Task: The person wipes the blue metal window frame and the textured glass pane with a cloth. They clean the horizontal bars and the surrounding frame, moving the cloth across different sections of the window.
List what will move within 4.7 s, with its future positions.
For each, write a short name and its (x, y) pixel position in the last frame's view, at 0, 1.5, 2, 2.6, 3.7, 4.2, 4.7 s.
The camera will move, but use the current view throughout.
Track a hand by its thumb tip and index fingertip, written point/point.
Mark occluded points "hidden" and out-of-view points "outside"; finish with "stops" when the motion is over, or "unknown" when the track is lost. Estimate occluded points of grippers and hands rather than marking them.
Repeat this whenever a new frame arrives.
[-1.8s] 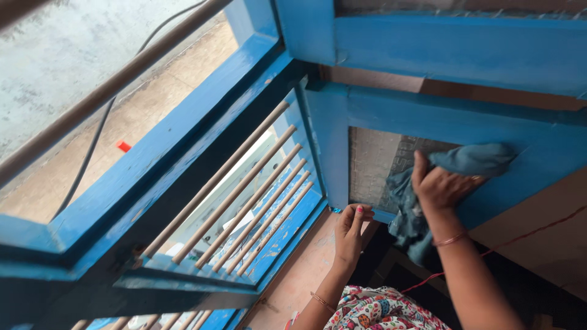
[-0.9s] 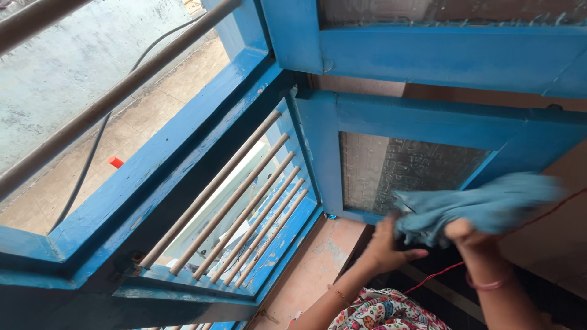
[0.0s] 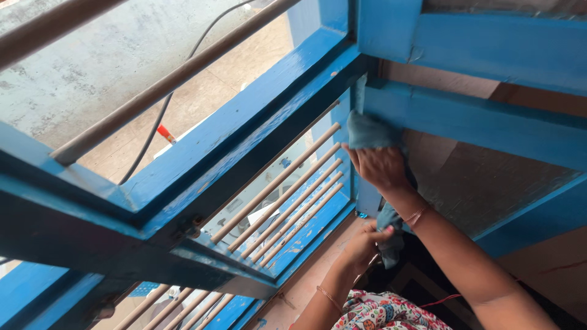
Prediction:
blue-grey cleaning cloth: (381, 160) (383, 218) (438, 194) (437, 238) (559, 233) (493, 251) (540, 263)
left hand: (392, 229)/(399, 228) (361, 223)/(368, 224) (397, 233)/(403, 232) (408, 247)/(410, 237) (552, 256)/(568, 240) (504, 275)/(528, 260) (504, 274)/(514, 247)
right hand: (346, 147)/(356, 123) (371, 213)/(383, 191) (438, 178)/(467, 165) (433, 235)/(450, 236) (572, 239)/outside (514, 263)/(518, 272) (535, 280)/(549, 278)

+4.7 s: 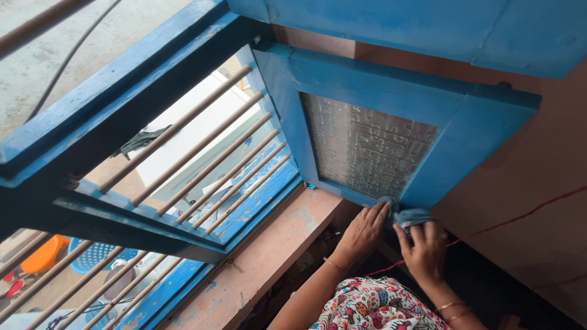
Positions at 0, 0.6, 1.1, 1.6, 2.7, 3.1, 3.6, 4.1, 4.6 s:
blue-grey cleaning cloth: (404, 215) (364, 122) (258, 119) (281, 172) (307, 203) (312, 213) (303, 196) (301, 153) (319, 192)
left hand: (379, 227)/(386, 202) (333, 160)/(315, 136) (255, 144)/(265, 140) (290, 187)/(296, 187) (312, 218)/(313, 218) (314, 220)/(311, 216) (305, 207)/(308, 204) (274, 171)/(289, 177) (302, 191)/(299, 184)
right hand: (397, 229)/(410, 227) (338, 113)/(371, 96) (243, 118)/(243, 105) (276, 173)/(273, 163) (300, 189)/(307, 190) (318, 193)/(332, 200) (306, 169)/(318, 178) (294, 133)/(313, 130) (317, 193)/(324, 189)

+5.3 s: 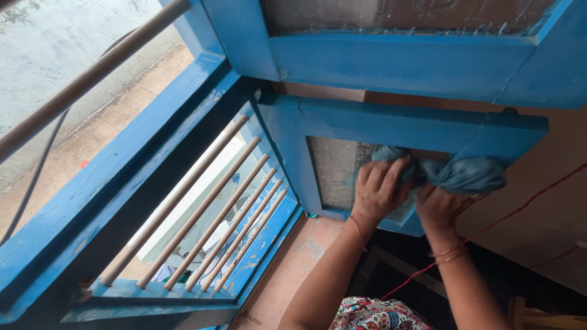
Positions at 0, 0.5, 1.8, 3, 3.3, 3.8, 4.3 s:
blue-grey cleaning cloth: (440, 172) (417, 203) (403, 181) (382, 165) (375, 171) (371, 171) (362, 168)
left hand: (407, 174)/(406, 157) (397, 203)/(408, 186) (398, 186)/(395, 169) (361, 173)/(358, 156) (346, 178)/(343, 158) stops
right hand: (425, 174)/(442, 163) (409, 212)/(414, 207) (404, 185)/(412, 182) (364, 176)/(377, 158) (365, 183)/(370, 168) (367, 182)/(376, 174) (371, 167)/(379, 172)

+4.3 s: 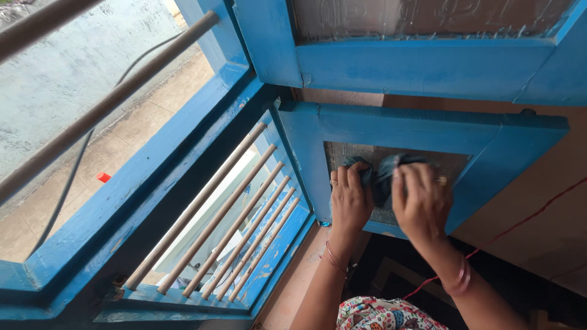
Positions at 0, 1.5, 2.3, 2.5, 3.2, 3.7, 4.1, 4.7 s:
blue-grey cleaning cloth: (381, 174) (416, 134) (521, 132) (534, 138) (585, 141) (520, 200) (453, 229) (464, 237)
left hand: (365, 185)/(361, 163) (404, 140)/(389, 116) (493, 140)/(501, 115) (523, 151)/(538, 132) (572, 165)/outside (517, 220)/(534, 210) (457, 250)/(467, 235) (461, 242)/(454, 227)
right hand: (390, 174)/(398, 178) (414, 135)/(453, 116) (551, 130)/(575, 104) (551, 142)/outside outside (528, 214)/(526, 205) (465, 235)/(464, 232) (458, 257)/(468, 237)

